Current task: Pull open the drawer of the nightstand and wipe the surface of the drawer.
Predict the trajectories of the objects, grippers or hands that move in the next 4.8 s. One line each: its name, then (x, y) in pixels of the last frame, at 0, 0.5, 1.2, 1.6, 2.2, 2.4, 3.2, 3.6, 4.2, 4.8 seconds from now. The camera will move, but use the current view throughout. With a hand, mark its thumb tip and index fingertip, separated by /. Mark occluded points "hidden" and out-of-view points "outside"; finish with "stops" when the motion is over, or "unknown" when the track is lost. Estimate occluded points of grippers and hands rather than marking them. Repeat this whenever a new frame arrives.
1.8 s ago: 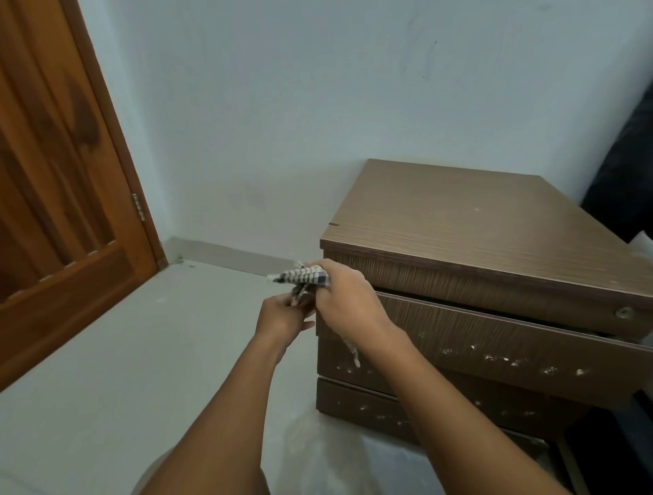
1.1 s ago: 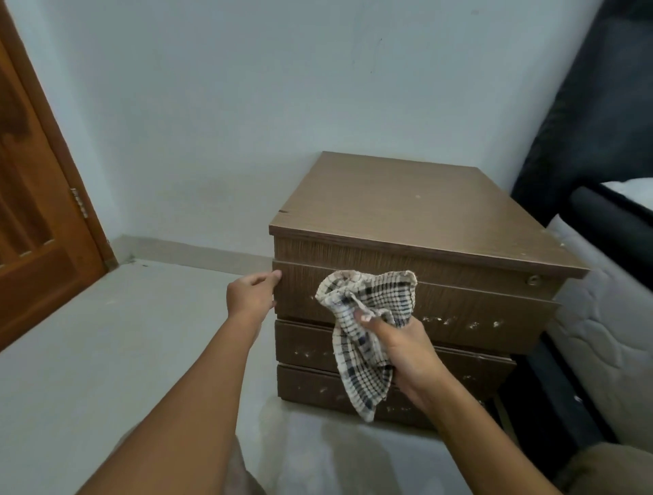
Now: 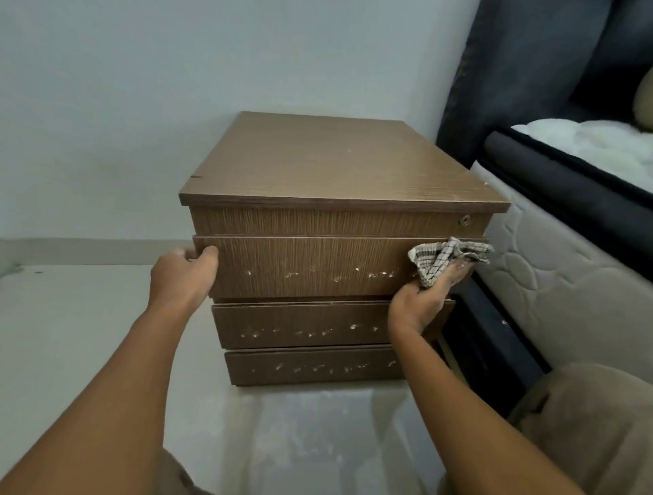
checkered cloth: (445, 258) (287, 271) (184, 335) (215, 331) (307, 342) (343, 336) (446, 312) (419, 315) (441, 304) (365, 315)
brown wood-grain drawer: (329, 324) (329, 324) (329, 324) (329, 324) (329, 324) (336, 326) (344, 334) (337, 334) (336, 334) (331, 336)
left hand: (208, 244)/(205, 255) (198, 242)/(203, 256) (185, 229)/(202, 249) (187, 230)/(201, 252) (228, 301)/(220, 293) (234, 307)/(218, 302) (227, 308)/(215, 316) stops
right hand: (416, 290)/(465, 260) (282, 300)/(308, 255) (195, 331)/(183, 327) (234, 328)/(211, 322) (317, 334)/(300, 319) (354, 327)/(339, 314) (452, 332)/(464, 295) (430, 321)/(420, 299) (448, 323)/(452, 288) (386, 329)/(378, 300)

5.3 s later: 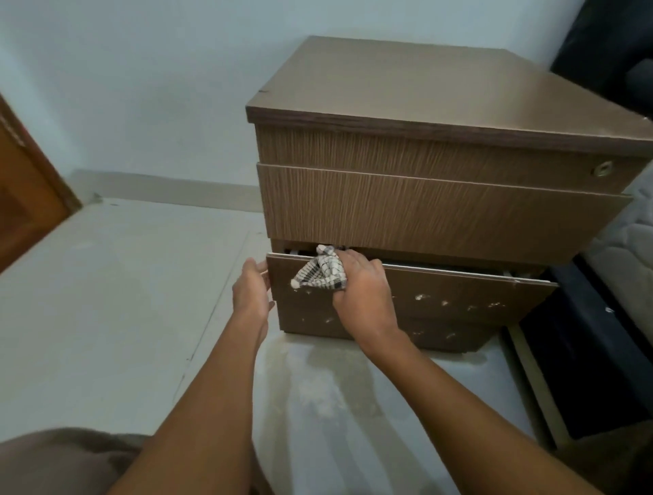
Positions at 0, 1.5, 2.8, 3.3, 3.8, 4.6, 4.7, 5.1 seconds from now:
checkered cloth: (321, 270) (364, 313) hidden (379, 281) (302, 276) (281, 289) (280, 299) (311, 356)
brown wood-grain drawer: (406, 294) (412, 284) (396, 280) stops
left hand: (248, 263)/(274, 262) (277, 252)/(273, 255) (280, 245)/(274, 255) (284, 244)/(282, 256) (280, 242)/(280, 260) (262, 241)/(268, 260) (264, 243)/(275, 258) (268, 278)/(280, 286)
right hand: (344, 284)/(339, 246) (359, 300)/(355, 298) unknown

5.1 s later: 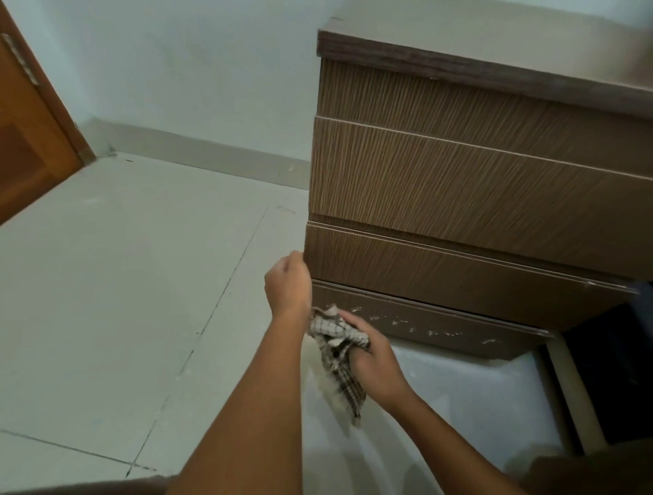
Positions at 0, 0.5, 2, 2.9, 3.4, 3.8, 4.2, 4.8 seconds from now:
checkered cloth: (338, 349) (401, 355) (518, 339) (500, 332) (400, 318) (313, 302) (289, 293) (391, 366)
left hand: (297, 257)/(310, 267) (314, 280)/(304, 275) (313, 289)/(298, 285) (311, 288)/(298, 285) (298, 283)/(301, 286) (266, 289)/(303, 293) (258, 290)/(294, 289) (304, 288)/(303, 290)
right hand: (347, 345)/(330, 312) (403, 347)/(403, 341) (520, 360)/(526, 328) (506, 357)/(511, 324) (409, 336)/(409, 304) (323, 317)/(321, 285) (298, 301)/(281, 278) (387, 355)/(388, 354)

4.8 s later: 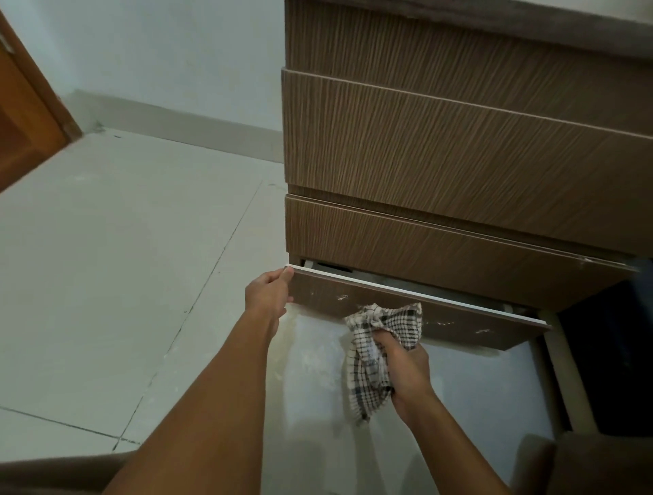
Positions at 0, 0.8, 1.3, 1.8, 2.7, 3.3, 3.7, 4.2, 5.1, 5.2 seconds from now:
checkered cloth: (377, 347) (519, 370) (473, 339) (432, 312) (274, 310) (299, 296) (266, 280) (328, 261) outside outside
brown wood-grain drawer: (410, 309) (414, 302) (406, 296) stops
left hand: (289, 268)/(289, 269) (293, 261)/(289, 262) (290, 260)/(288, 261) (289, 259)/(289, 261) (293, 255)/(293, 267) (286, 253)/(291, 265) (258, 259)/(267, 267) (289, 237)/(307, 245) outside outside
right hand: (373, 335)/(375, 335) (518, 368)/(532, 369) unknown

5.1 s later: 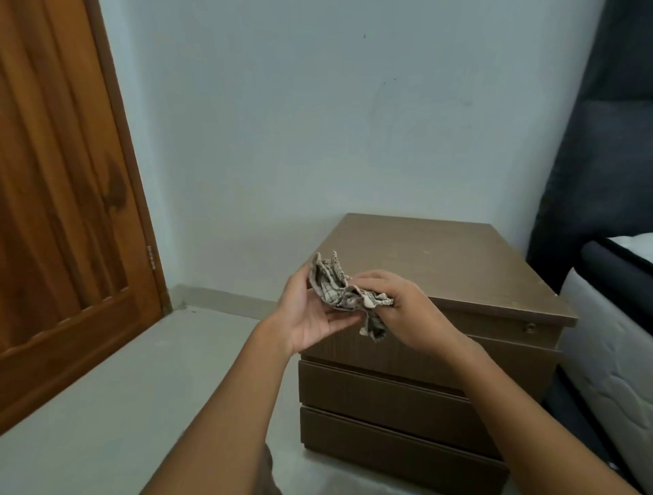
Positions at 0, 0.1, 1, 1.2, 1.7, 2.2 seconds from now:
checkered cloth: (347, 294) (346, 285) (342, 250) (328, 239) (329, 264) (336, 259)
left hand: (324, 262)/(352, 282) (336, 253)/(355, 270) (323, 235)/(327, 232) (312, 211)/(340, 225) (322, 247)/(310, 254) (320, 252)/(317, 255)
right hand: (369, 305)/(342, 282) (367, 297)/(341, 277) (348, 225)/(353, 218) (348, 193)/(339, 201) (339, 249)/(330, 242) (333, 263)/(332, 258)

